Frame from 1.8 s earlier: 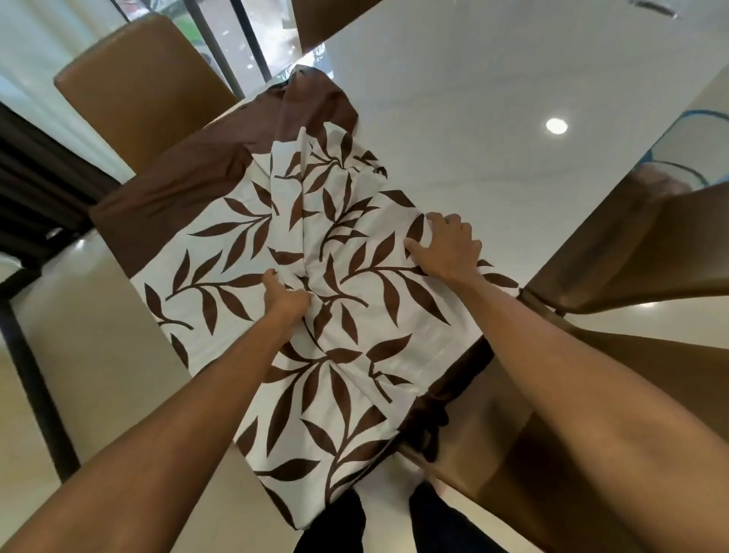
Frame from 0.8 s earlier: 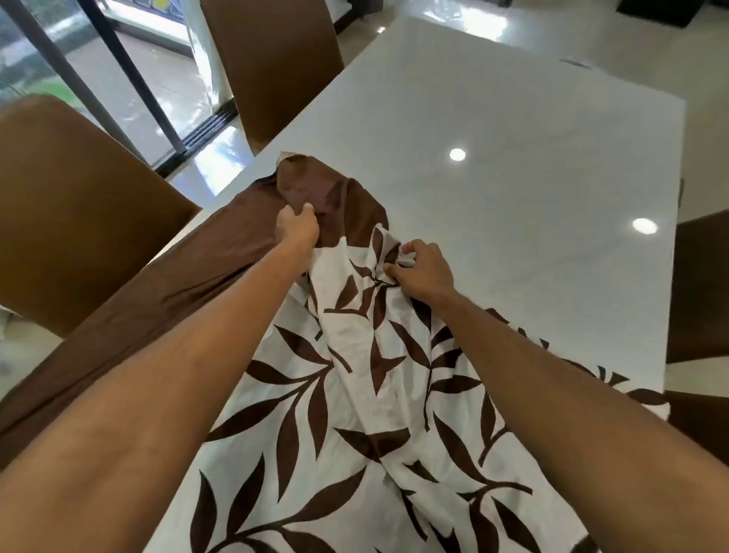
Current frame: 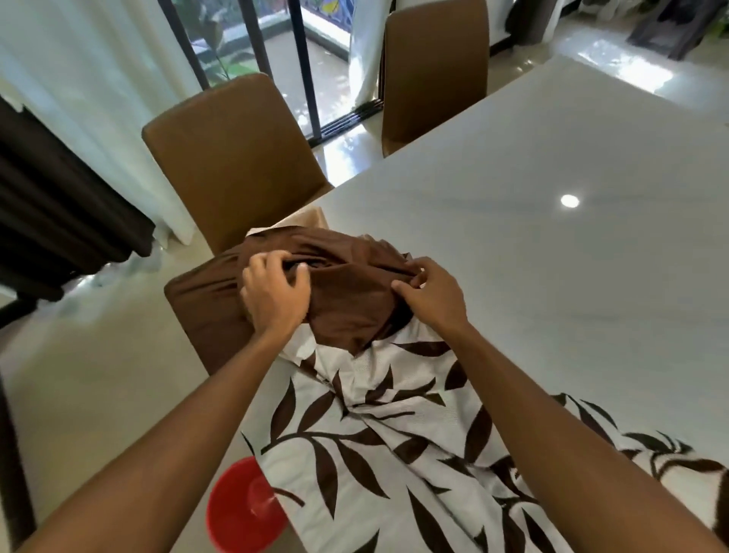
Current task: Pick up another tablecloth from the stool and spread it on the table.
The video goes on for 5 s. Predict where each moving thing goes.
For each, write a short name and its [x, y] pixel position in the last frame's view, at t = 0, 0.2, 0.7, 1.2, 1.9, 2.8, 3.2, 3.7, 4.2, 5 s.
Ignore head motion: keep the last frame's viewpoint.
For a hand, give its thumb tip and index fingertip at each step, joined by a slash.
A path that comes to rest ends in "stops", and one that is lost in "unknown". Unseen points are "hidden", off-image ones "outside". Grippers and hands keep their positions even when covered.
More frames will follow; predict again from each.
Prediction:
brown and white leaf-patterned tablecloth: [382, 410] [381, 402] [383, 391] [393, 392] [407, 381] [426, 374] [427, 374] [428, 356] [454, 359] [488, 362]
left hand: [303, 266]/[288, 259] [341, 253]/[340, 227] [374, 208]/[377, 221] [294, 207]/[297, 224] [357, 230]/[352, 209] [342, 195]/[354, 186] [352, 208]/[373, 203] [424, 242]/[426, 221] [473, 250]/[470, 231] [529, 295]/[532, 260]
right hand: [395, 281]/[403, 269] [399, 283]/[404, 261] [410, 194]/[401, 205] [414, 254]/[421, 247] [411, 239]/[413, 224] [431, 209]/[415, 218] [457, 181]/[458, 191] [454, 200]/[479, 184] [522, 195]/[521, 213] [652, 294]/[654, 297]

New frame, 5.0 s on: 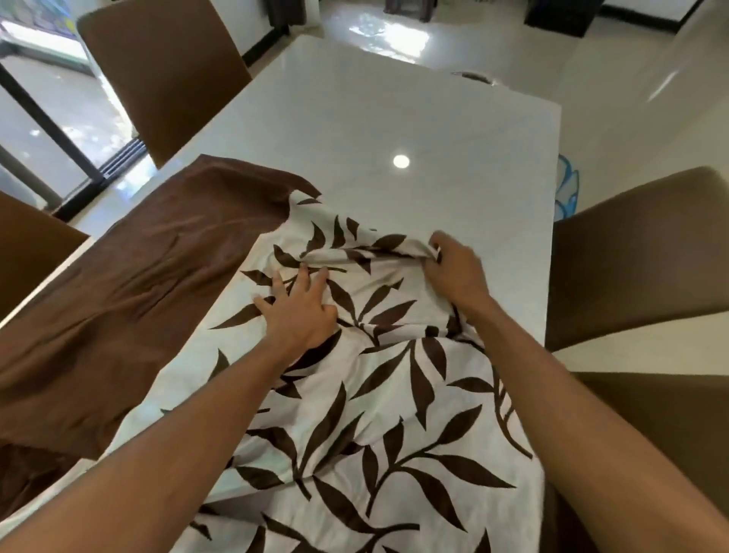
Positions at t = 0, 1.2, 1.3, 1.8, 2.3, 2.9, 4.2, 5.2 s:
brown and white leaf-patterned tablecloth: [313, 393] [348, 396] [353, 397] [378, 355] [377, 356] [385, 337] [359, 272] [298, 255]
left hand: [330, 302]/[322, 263] [429, 313]/[434, 277] [436, 306]/[429, 303] [407, 192]/[412, 194] [437, 262]/[431, 218] [424, 281]/[406, 251] [236, 245]/[221, 225] [197, 196]/[202, 197]
right hand: [426, 258]/[428, 260] [439, 314]/[445, 321] [447, 302]/[460, 304] [533, 321]/[532, 333] [546, 297]/[546, 295] [494, 273]/[505, 259] [259, 228]/[272, 210] [241, 173]/[264, 153]

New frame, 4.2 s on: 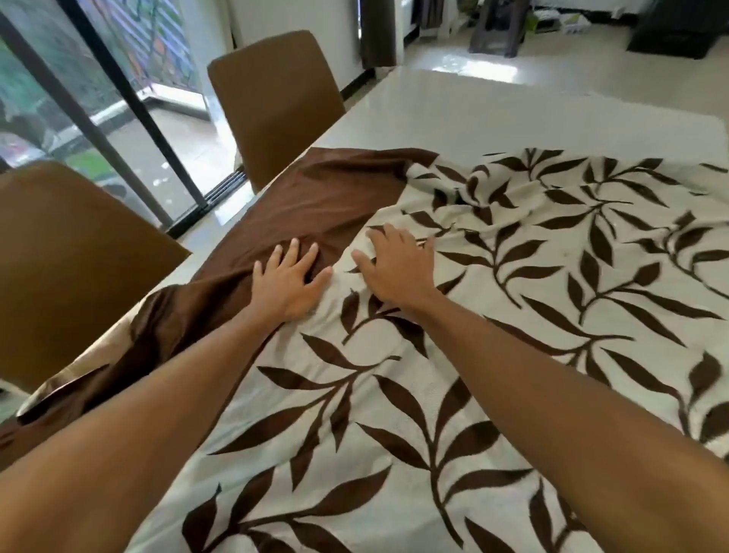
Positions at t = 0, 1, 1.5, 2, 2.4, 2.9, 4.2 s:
brown and white leaf-patterned tablecloth: [467, 308] [393, 283] [351, 277] [321, 315] [298, 336] [317, 371] outside
left hand: [332, 267]/[315, 246] [297, 214]/[301, 216] [187, 315]/[173, 293] [102, 352]/[90, 324] [71, 472]/[33, 449] [37, 480]/outside outside
right hand: [358, 251]/[371, 232] [339, 193]/[361, 175] [255, 269]/[272, 241] [258, 231]/[282, 208] [199, 324]/[215, 288] [180, 402]/[196, 357] outside

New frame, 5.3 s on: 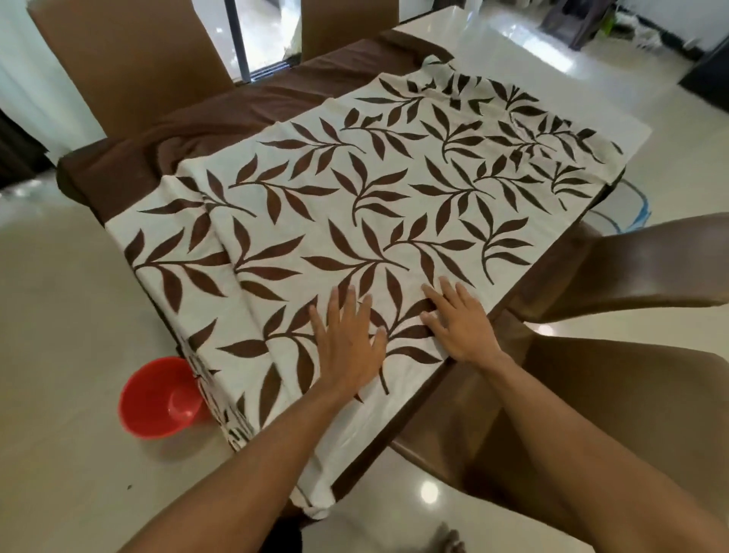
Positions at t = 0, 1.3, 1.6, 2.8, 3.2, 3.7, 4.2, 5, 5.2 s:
brown and white leaf-patterned tablecloth: [359, 200] [449, 197] [462, 183] [566, 115] [557, 111] [577, 92] [513, 95] [469, 95] [462, 94]
left hand: [382, 331]/[366, 297] [437, 306]/[404, 281] [502, 225]/[472, 217] [591, 142]/[563, 133] [604, 136]/[579, 124] [610, 126]/[582, 126] [510, 55]/[486, 56] [479, 32]/[458, 27] [487, 27]/[465, 24]
right hand: [423, 310]/[426, 285] [521, 230]/[501, 210] [538, 200]/[515, 179] [616, 122]/[592, 109] [611, 114]/[595, 102] [616, 93]/[596, 86] [521, 45]/[505, 42] [474, 23]/[463, 15] [481, 19]/[473, 21]

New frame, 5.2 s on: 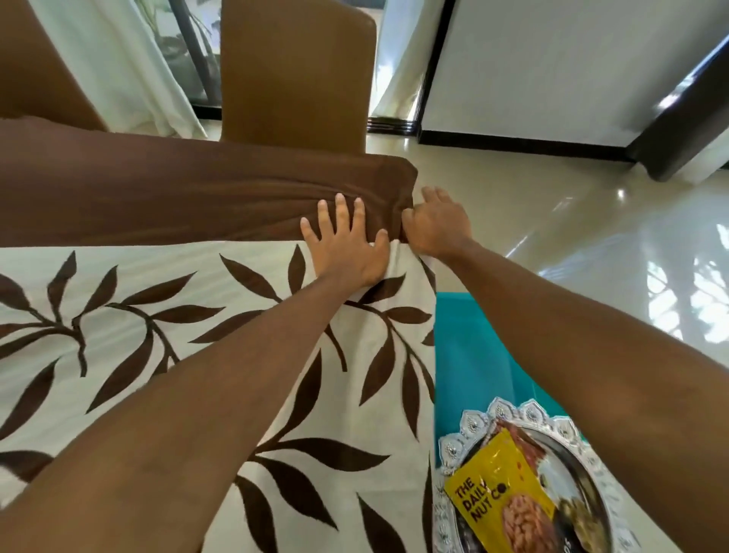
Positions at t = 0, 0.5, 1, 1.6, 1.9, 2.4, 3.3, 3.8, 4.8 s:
brown and white leaf-patterned tablecloth: [171, 319] [153, 273] [174, 258] [208, 340] [222, 336] [230, 332] outside outside outside
left hand: [382, 228]/[357, 198] [319, 203]/[305, 177] [362, 189]/[344, 161] [342, 166]/[327, 141] [347, 157]/[331, 144] [345, 158]/[333, 142] outside/[315, 544] outside outside
right hand: [408, 208]/[418, 201] [334, 195]/[355, 170] [376, 181]/[401, 159] [358, 159]/[376, 145] [361, 148]/[382, 148] [345, 182]/[370, 158] outside/[361, 529] outside outside

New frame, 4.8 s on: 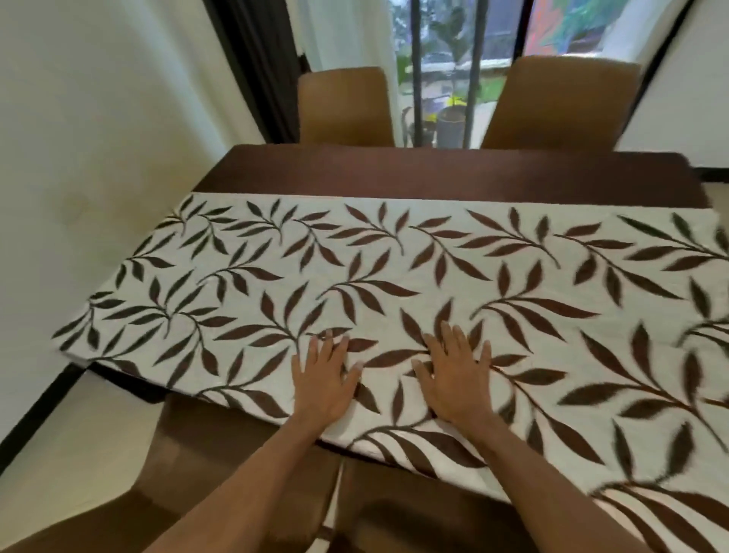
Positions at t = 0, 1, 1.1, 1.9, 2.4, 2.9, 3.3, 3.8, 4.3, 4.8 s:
brown and white leaf-patterned tablecloth: [393, 279] [336, 278] [328, 283] [157, 277] [216, 252] [242, 249] [235, 195] [237, 187] [242, 180] [240, 176]
left hand: [360, 362]/[345, 333] [279, 361]/[269, 331] [269, 358]/[268, 332] [60, 353]/[79, 324] [153, 250]/[166, 230] [213, 183]/[226, 173] [233, 161]/[245, 152] [248, 149]/[260, 141] [252, 134]/[265, 133] [250, 149]/[263, 141]
right hand: [419, 359]/[428, 336] [357, 346]/[373, 321] [354, 345]/[376, 323] [110, 331]/[142, 315] [156, 253]/[181, 248] [202, 199]/[220, 192] [219, 168]/[239, 165] [235, 152]/[255, 150] [249, 139]/[266, 136] [236, 155]/[254, 152]

